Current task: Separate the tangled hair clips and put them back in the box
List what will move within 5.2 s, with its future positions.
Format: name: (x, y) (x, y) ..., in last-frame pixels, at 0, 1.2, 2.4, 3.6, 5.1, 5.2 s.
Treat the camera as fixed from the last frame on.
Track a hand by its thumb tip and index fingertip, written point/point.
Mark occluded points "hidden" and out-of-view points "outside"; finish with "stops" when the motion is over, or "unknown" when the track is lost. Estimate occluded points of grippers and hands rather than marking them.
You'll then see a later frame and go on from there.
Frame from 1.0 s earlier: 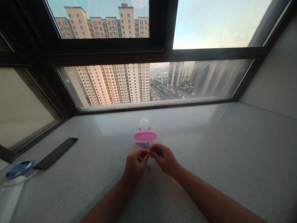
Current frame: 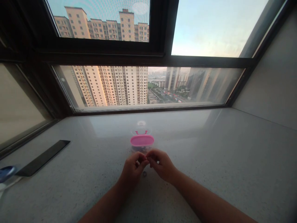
left hand: (148, 161)/(146, 163) (146, 158)/(145, 155) (143, 155)/(143, 156) stops

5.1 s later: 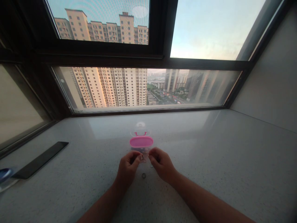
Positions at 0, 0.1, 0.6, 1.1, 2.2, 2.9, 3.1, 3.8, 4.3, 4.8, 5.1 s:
left hand: (141, 156)/(143, 157) (142, 156)/(143, 157) (143, 156)/(143, 157) (144, 158)/(144, 160) (145, 160)/(145, 163) (147, 163)/(146, 165) (148, 162)/(146, 165) (149, 162)/(147, 166) (148, 161)/(145, 165) (146, 159)/(143, 162) (145, 159)/(143, 161)

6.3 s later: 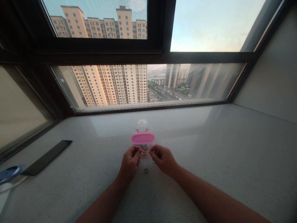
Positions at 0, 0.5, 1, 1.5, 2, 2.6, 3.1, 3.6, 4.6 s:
left hand: (142, 150)/(141, 154) (143, 150)/(142, 154) (144, 151)/(143, 154) (144, 151)/(143, 155) (144, 152)/(143, 155) (144, 152)/(143, 155) (145, 152)/(144, 155) stops

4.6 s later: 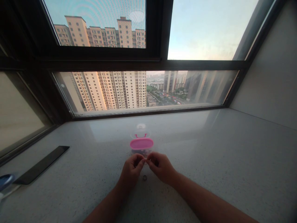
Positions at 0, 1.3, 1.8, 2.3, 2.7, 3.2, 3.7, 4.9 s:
left hand: (145, 160)/(145, 162) (146, 161)/(146, 163) (147, 162)/(146, 164) (146, 161)/(146, 164) (148, 163)/(146, 164) (146, 161)/(146, 164) (146, 161)/(146, 164) (150, 166)/(145, 169)

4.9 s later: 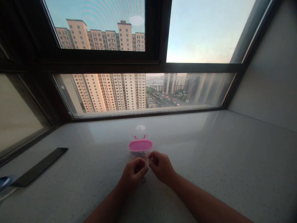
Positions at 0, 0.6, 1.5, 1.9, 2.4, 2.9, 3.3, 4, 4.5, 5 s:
right hand: (151, 162)/(149, 162) (148, 163)/(146, 164) (148, 163)/(145, 164) (148, 163)/(144, 164) (148, 165)/(148, 167) (149, 165)/(149, 168) (148, 166)/(143, 163) (148, 166)/(146, 166) (149, 167)/(149, 168) (151, 169)/(150, 169)

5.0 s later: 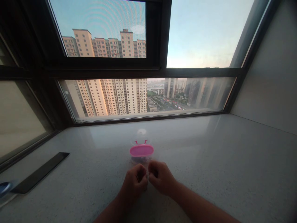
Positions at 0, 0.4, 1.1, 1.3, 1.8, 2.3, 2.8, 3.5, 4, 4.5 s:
small pink hair tie tangle: (148, 174) (147, 171) (147, 169) (148, 169) (147, 169) (147, 168) (145, 169) (141, 166) (141, 169) (144, 170)
small pale yellow hair tie: hidden hidden hidden hidden hidden (148, 167) (148, 166) (147, 146) (147, 146) hidden
left hand: (145, 177)/(145, 178) (145, 173)/(144, 176) (147, 172)/(146, 175) (147, 173)/(146, 176) (146, 173)/(146, 176) (145, 171)/(144, 175) (144, 169)/(144, 168) (139, 167)/(140, 168) (136, 164)/(137, 164) (142, 171)/(143, 169)
right hand: (153, 175)/(152, 176) (150, 174)/(148, 174) (149, 171)/(147, 173) (150, 172)/(148, 172) (149, 171)/(147, 173) (150, 169)/(149, 170) (151, 167)/(149, 169) (150, 148)/(151, 150) (150, 147)/(151, 149) (146, 172)/(147, 174)

